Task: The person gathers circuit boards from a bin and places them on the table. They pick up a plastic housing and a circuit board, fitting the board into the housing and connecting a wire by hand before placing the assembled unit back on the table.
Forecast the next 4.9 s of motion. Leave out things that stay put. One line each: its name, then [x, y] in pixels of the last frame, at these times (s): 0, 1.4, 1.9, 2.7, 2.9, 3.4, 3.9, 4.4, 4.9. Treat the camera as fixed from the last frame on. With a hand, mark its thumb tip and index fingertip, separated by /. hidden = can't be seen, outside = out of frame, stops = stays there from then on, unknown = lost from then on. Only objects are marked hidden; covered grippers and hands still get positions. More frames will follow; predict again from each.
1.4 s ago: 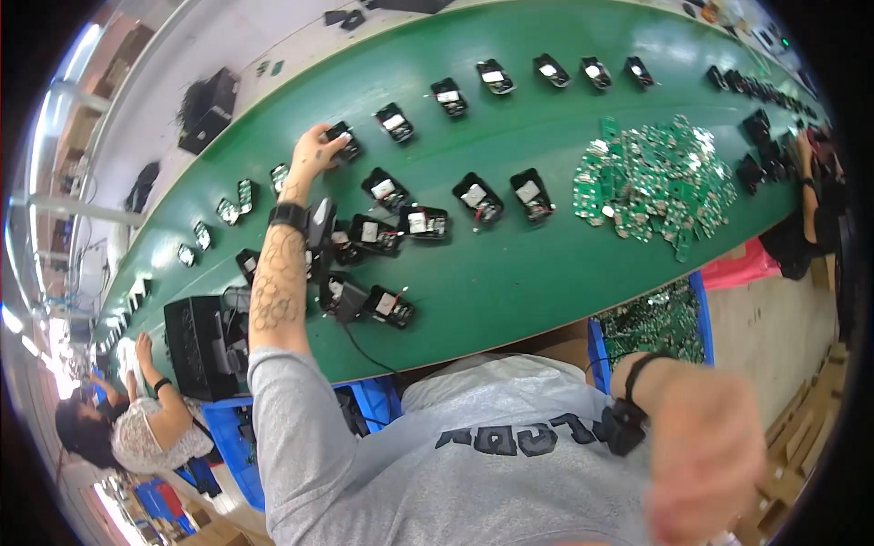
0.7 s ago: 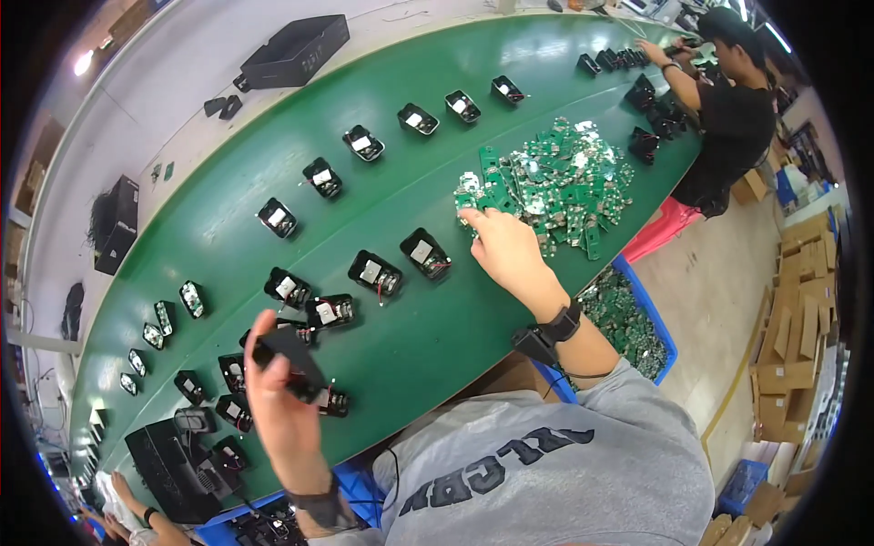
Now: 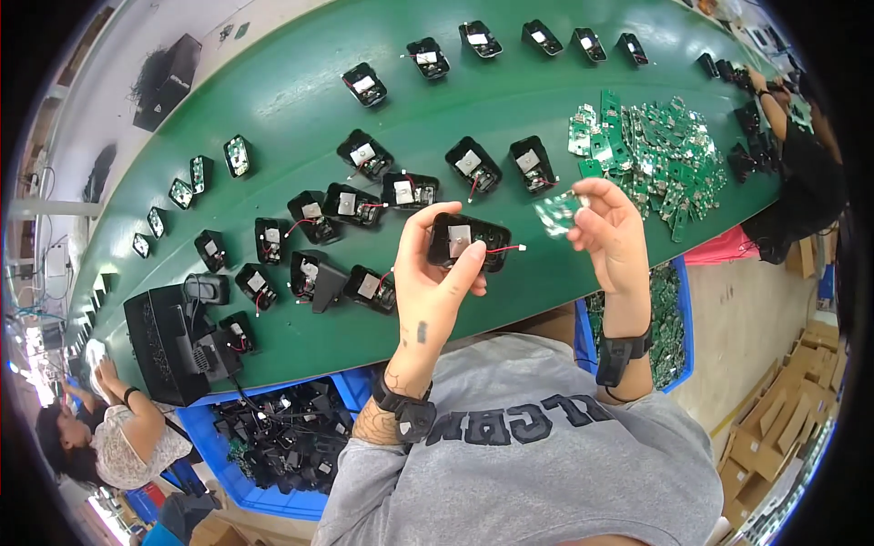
black plastic housing: [468, 243] [463, 253] [479, 255] [488, 248] [496, 257] [494, 277] [498, 270] [514, 268] [510, 267]
green circuit board: [560, 213] [516, 249] [498, 257] [485, 252] [494, 258] [502, 277] [500, 270] [516, 270] [506, 269]
left hand: [482, 248]/[457, 209] [487, 259]/[464, 214] [491, 268]/[469, 213] [494, 267]/[465, 198] [496, 271]/[470, 196] [489, 277]/[486, 202] [504, 304]/[493, 211] [513, 303]/[495, 200] [513, 290]/[475, 193]
right hand: [574, 213]/[575, 185] [535, 278]/[539, 234] [518, 294]/[535, 250] [528, 266]/[525, 252] [532, 270]/[532, 228] [497, 338]/[490, 252] [497, 327]/[500, 258] [510, 267]/[494, 213] [508, 262]/[496, 204]

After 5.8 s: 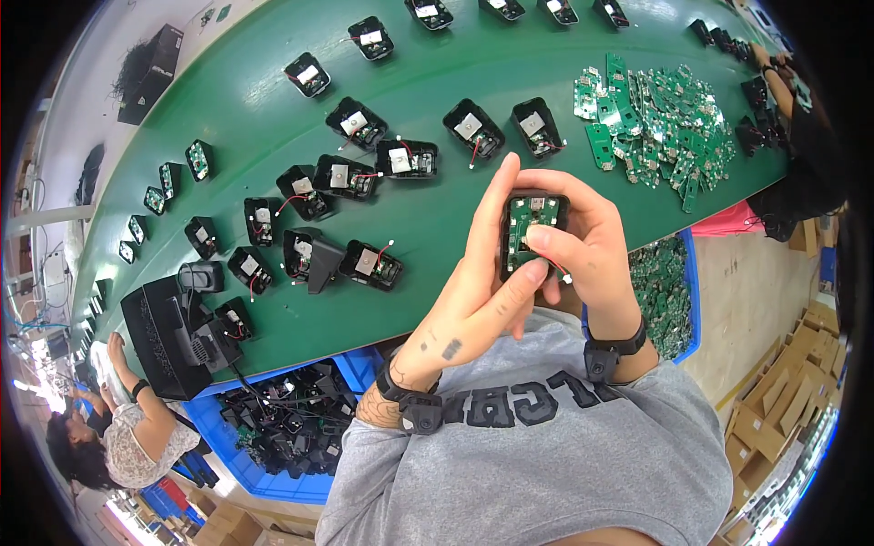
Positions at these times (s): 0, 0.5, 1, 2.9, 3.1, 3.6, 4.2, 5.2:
black plastic housing: [534, 236] [514, 234] [494, 207] [470, 233] [474, 245] [485, 248] [474, 212] [488, 216]
green circuit board: [533, 232] [514, 231] [491, 205] [469, 233] [473, 247] [484, 249] [487, 216] [505, 222]
left hand: [541, 266]/[492, 165] [517, 249]/[492, 179] [516, 240]/[459, 173] [464, 241]/[468, 204] [450, 241]/[477, 222] [468, 249]/[495, 231] [478, 235]/[455, 181] [498, 240]/[463, 197]
right hand: [528, 229]/[511, 178] [518, 224]/[500, 182] [500, 239]/[503, 218] [524, 232]/[505, 217] [528, 265]/[501, 255] [527, 257]/[521, 252] [505, 225]/[501, 214] [512, 221]/[519, 207]

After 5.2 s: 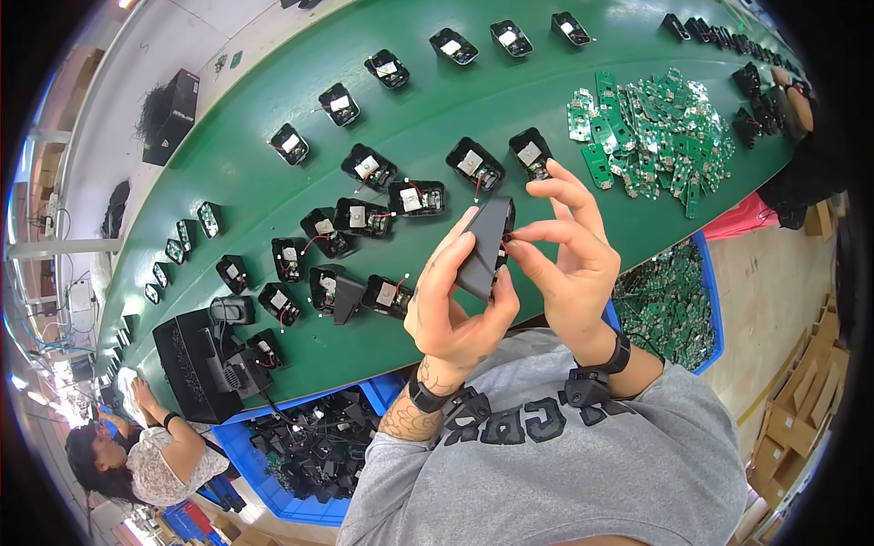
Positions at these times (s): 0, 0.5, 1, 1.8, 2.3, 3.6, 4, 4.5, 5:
black plastic housing: [485, 247] [481, 251] [492, 245] [464, 215] [222, 202] [216, 190] stops
green circuit board: [500, 251] hidden hidden [460, 216] [222, 202] [214, 189] stops
black plastic housing: [289, 145] [289, 145] [289, 145] [289, 145] [289, 145] [255, 167] [339, 183] [378, 129] [422, 140]
green circuit board: hidden hidden hidden hidden hidden [569, 117] [524, 117] [483, 105] [424, 107]
left hand: [500, 268]/[461, 232] [493, 271]/[457, 232] [496, 265]/[471, 222] [457, 231]/[436, 182] [216, 210]/[207, 184] [264, 176]/[267, 138] [340, 194]/[333, 152] [378, 135]/[387, 100] [431, 150]/[432, 107]
right hand: [511, 249]/[515, 236] [513, 256]/[509, 247] [513, 245]/[519, 225] [500, 215]/[501, 166] [633, 134]/[637, 129] [582, 117]/[572, 99] [542, 128]/[527, 104] [500, 125]/[483, 84] [462, 137]/[441, 80]

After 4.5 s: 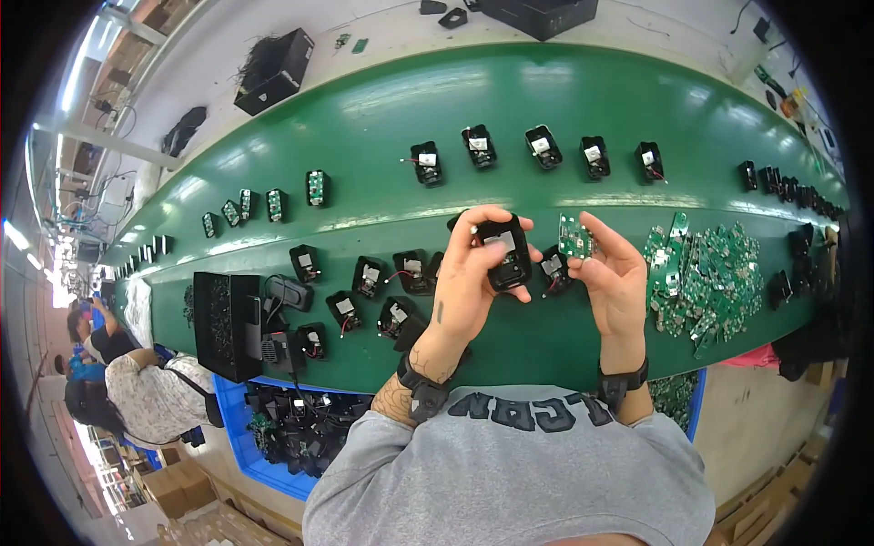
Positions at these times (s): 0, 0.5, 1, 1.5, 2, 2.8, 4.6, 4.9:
black plastic housing: [503, 253] [526, 264] [521, 260] [512, 245] [516, 253] [526, 239] [556, 254] [562, 269]
green circuit board: [575, 238] [535, 232] [528, 246] [570, 243] [523, 246] [531, 242] [557, 250] [561, 266]
left hand: [495, 244]/[508, 208] [527, 267]/[538, 225] [517, 296]/[530, 209] [503, 284]/[509, 191] [510, 293]/[516, 199] [523, 290]/[516, 192] [570, 269]/[556, 216] [565, 278]/[566, 238]
right hand: [581, 262]/[581, 216] [552, 265]/[557, 219] [543, 280]/[545, 236] [576, 280]/[586, 234] [538, 279]/[545, 235] [541, 276]/[553, 239] [570, 264]/[573, 255] [590, 260]/[584, 255]

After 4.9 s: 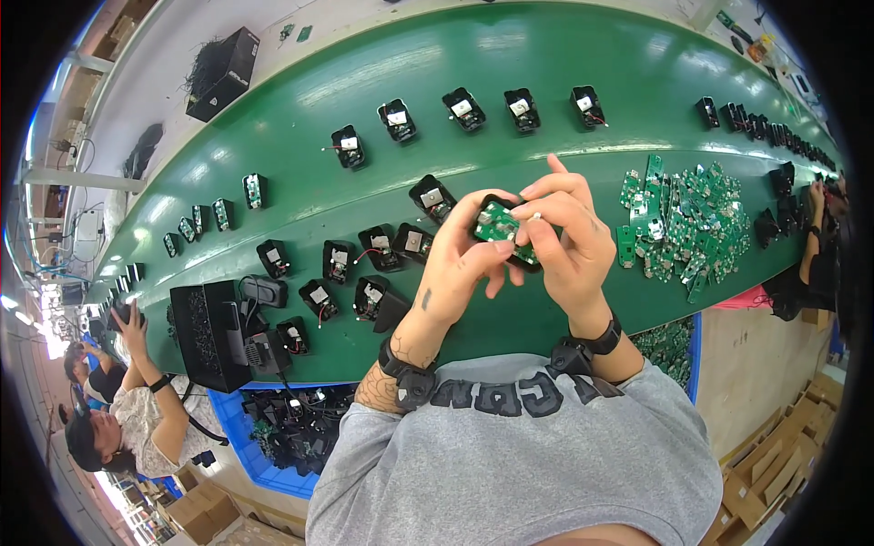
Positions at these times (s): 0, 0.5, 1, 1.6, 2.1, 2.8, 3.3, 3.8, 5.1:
black plastic housing: [507, 232] [498, 220] [505, 223] [505, 232] [515, 249] [529, 211] [533, 211] [542, 214] [287, 182]
green circuit board: [503, 229] [504, 220] [517, 224] [503, 230] [512, 246] [531, 214] [540, 215] [540, 219] [288, 181]
left hand: [508, 243]/[509, 197] [498, 236]/[488, 197] [507, 239]/[496, 201] [490, 240]/[489, 213] [498, 249]/[513, 238] [518, 230]/[502, 194] [524, 235]/[510, 194] [528, 232]/[512, 195] [268, 188]/[270, 168]
right hand: [534, 219]/[524, 215] [527, 242]/[530, 240] [536, 243]/[537, 243] [541, 236]/[538, 217] [544, 265]/[537, 257] [543, 234]/[545, 225] [547, 228]/[549, 220] [552, 235]/[553, 225] [661, 194]/[669, 174]

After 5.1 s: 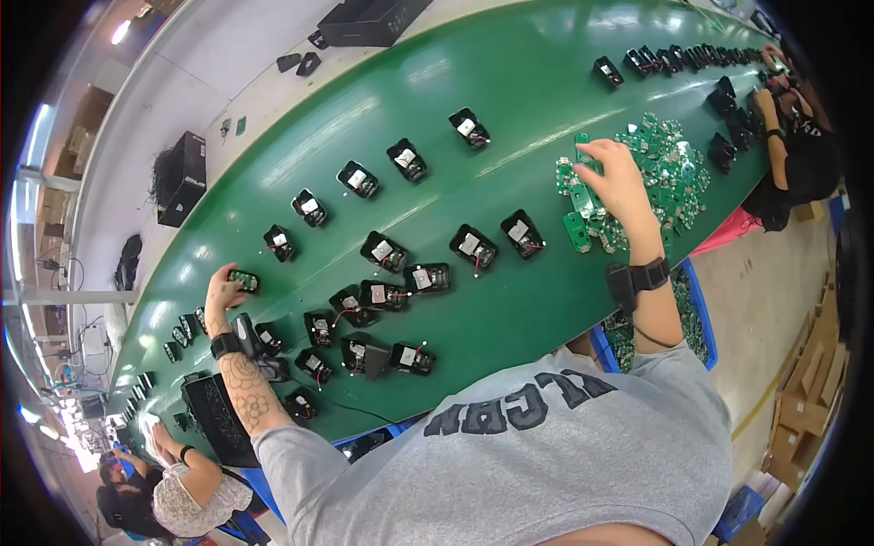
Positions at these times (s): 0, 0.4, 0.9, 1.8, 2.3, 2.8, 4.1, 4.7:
green circuit board: [244, 281] [227, 290] stops
black plastic housing: [279, 243] [279, 243] [282, 241] [321, 325] [375, 289] [372, 282] [388, 277] [441, 278]
green circuit board: hidden hidden hidden [498, 204] [436, 244] [405, 265] [422, 254] [458, 263]
left hand: [239, 283]/[235, 265] [250, 238]/[250, 234] [290, 233]/[292, 209] [343, 309]/[351, 251] [420, 290]/[392, 223] [429, 295]/[384, 221] [438, 301]/[383, 213] [475, 282]/[420, 204]
right hand: [584, 171]/[585, 148] [581, 169]/[570, 152] [567, 188]/[554, 171] [521, 209]/[501, 198] [472, 275]/[453, 240] [450, 284]/[424, 267] [465, 280]/[449, 261] [466, 254]/[436, 204]

